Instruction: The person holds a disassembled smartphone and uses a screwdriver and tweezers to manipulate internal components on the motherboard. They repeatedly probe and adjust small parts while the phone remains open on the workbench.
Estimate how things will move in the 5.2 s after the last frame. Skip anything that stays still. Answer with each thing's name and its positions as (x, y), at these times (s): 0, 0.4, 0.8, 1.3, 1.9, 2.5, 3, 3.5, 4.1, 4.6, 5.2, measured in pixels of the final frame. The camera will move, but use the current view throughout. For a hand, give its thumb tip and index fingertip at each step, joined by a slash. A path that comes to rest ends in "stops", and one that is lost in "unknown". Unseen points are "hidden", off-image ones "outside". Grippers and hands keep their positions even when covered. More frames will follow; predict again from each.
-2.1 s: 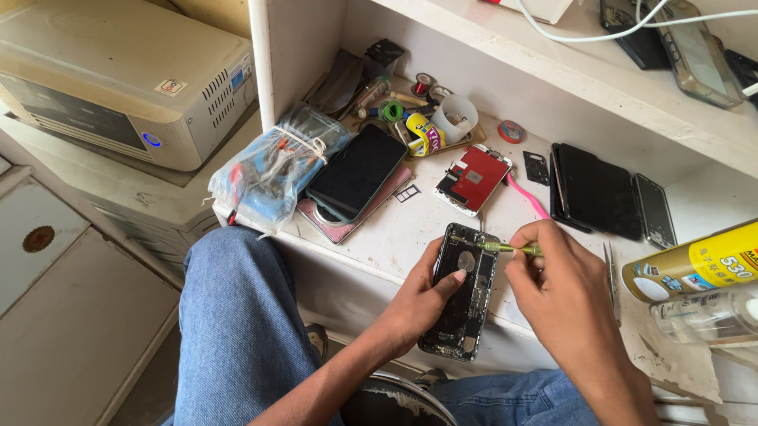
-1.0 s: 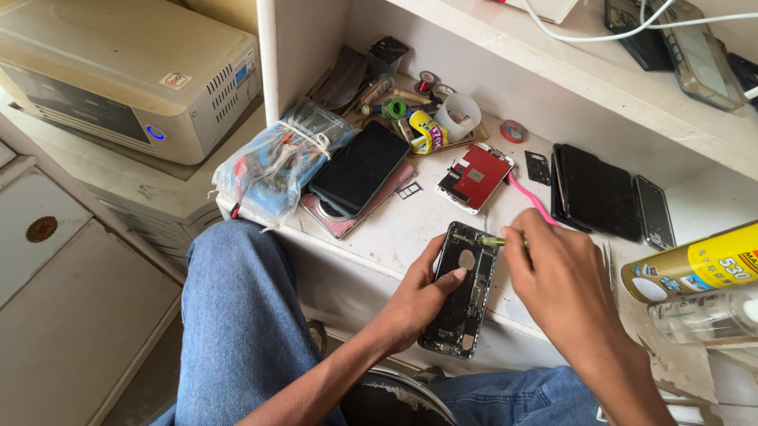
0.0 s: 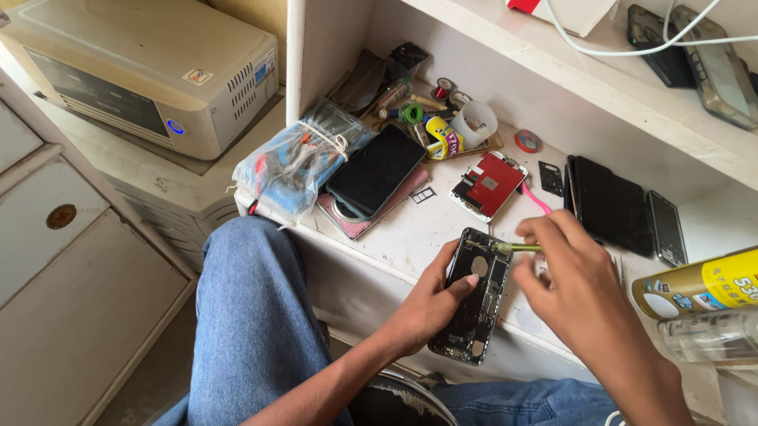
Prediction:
yellow-green precision screwdriver: (518, 247) (521, 248) (522, 248) (520, 245) (511, 253) (518, 245) (522, 249) (534, 246) (539, 242) stops
right hand: (515, 254)/(525, 235) (516, 250)/(521, 228) (520, 267)/(514, 245) (524, 253)/(522, 237) (521, 248)/(539, 241) (518, 244)/(533, 233) (517, 245)/(533, 240) (541, 238)/(554, 235) (528, 236)/(537, 237) (545, 246)/(552, 233) (543, 246)/(548, 233)

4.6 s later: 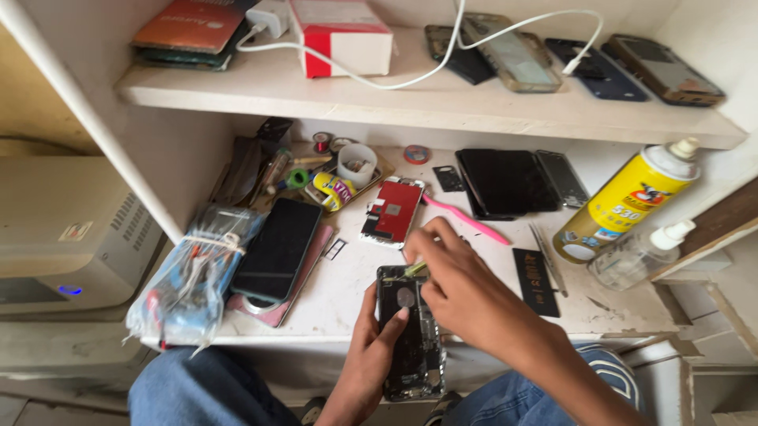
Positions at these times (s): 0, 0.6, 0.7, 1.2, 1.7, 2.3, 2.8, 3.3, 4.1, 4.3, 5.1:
yellow-green precision screwdriver: (418, 267) (414, 268) (415, 266) (408, 269) (411, 267) (405, 272) (394, 268) (393, 269) (380, 273) stops
right hand: (422, 274)/(423, 260) (421, 275)/(420, 262) (417, 272)/(424, 260) (410, 273)/(404, 255) (414, 266)/(427, 257) (410, 279)/(417, 263) (397, 276)/(406, 261) (396, 276)/(406, 261) (383, 274)/(385, 264) (379, 266)/(391, 262) (377, 265)/(390, 256)

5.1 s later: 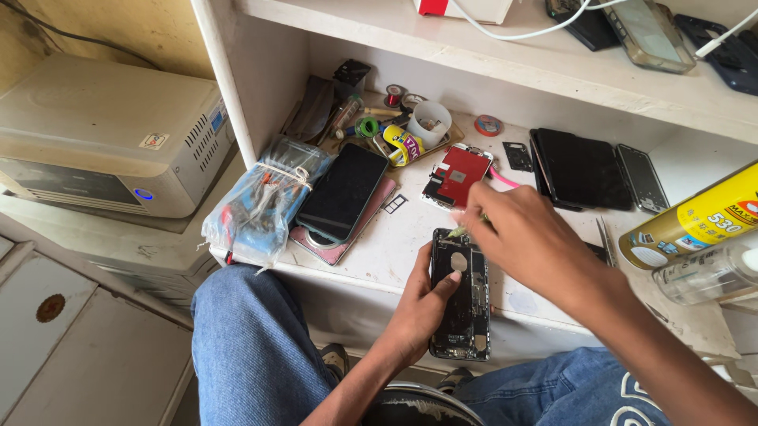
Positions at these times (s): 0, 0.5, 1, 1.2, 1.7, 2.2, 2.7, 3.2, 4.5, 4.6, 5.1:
right hand: (462, 220)/(476, 214) (460, 215)/(475, 209) (462, 219)/(466, 208) (459, 228)/(464, 212) (462, 219)/(470, 208) (455, 229)/(461, 208) (458, 220)/(468, 210) (461, 218)/(470, 209) (465, 233)/(469, 220) (465, 239)/(468, 225) (459, 223)/(466, 214)

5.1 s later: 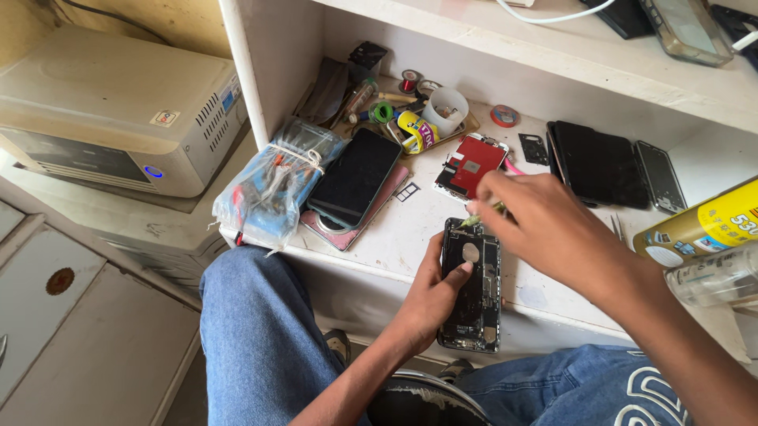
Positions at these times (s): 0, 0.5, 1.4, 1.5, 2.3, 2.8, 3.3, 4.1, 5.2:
yellow-green precision screwdriver: (478, 217) (491, 224) (559, 296) (557, 292) (554, 286) (553, 284) (582, 301) hidden (526, 297)
right hand: (478, 213)/(486, 204) (500, 226)/(502, 209) (512, 228)/(511, 222) (491, 233)/(490, 224) (472, 239)/(481, 234) (508, 231)/(514, 227) (538, 248)/(535, 249) (479, 236)/(479, 225) (479, 230)/(482, 225)

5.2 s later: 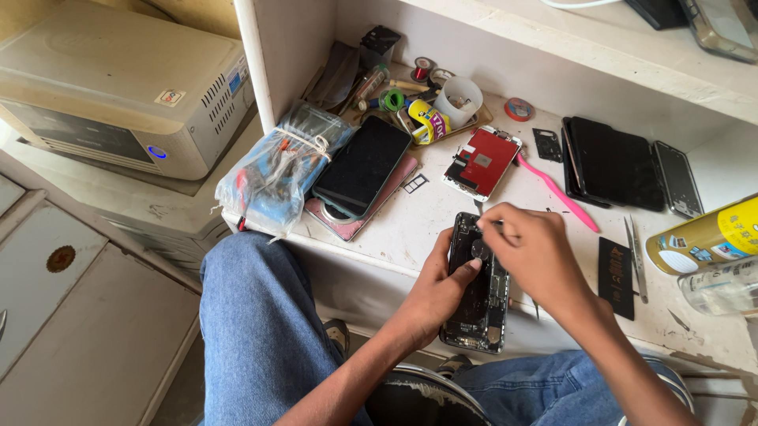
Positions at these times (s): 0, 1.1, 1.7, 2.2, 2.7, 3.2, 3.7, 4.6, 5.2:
yellow-green precision screwdriver: (534, 302) (599, 290) (563, 227) stops
left hand: (479, 261)/(472, 230) (480, 267)/(475, 231) (482, 273)/(477, 232) (482, 272)/(477, 231) (485, 276)/(478, 233) (488, 276)/(477, 232) (488, 276)/(475, 231) (491, 276)/(481, 234) (485, 273)/(474, 232)
right hand: (485, 227)/(488, 222) (655, 275)/(660, 278) (599, 290)/(619, 272) (579, 295)/(582, 272) (569, 301)/(571, 280) (571, 300)/(570, 282) (570, 302)/(569, 284) (498, 259)/(502, 246) (540, 247)/(539, 237)

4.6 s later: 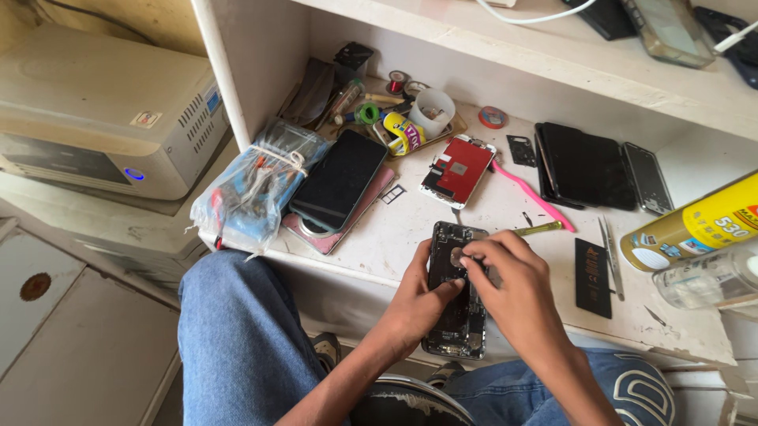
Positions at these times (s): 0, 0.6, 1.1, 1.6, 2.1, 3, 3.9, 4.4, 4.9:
right hand: (466, 265)/(470, 252) (509, 251)/(509, 241) (510, 259)/(513, 256) (502, 253)/(509, 248) (495, 253)/(506, 245) (443, 241)/(451, 235) stops

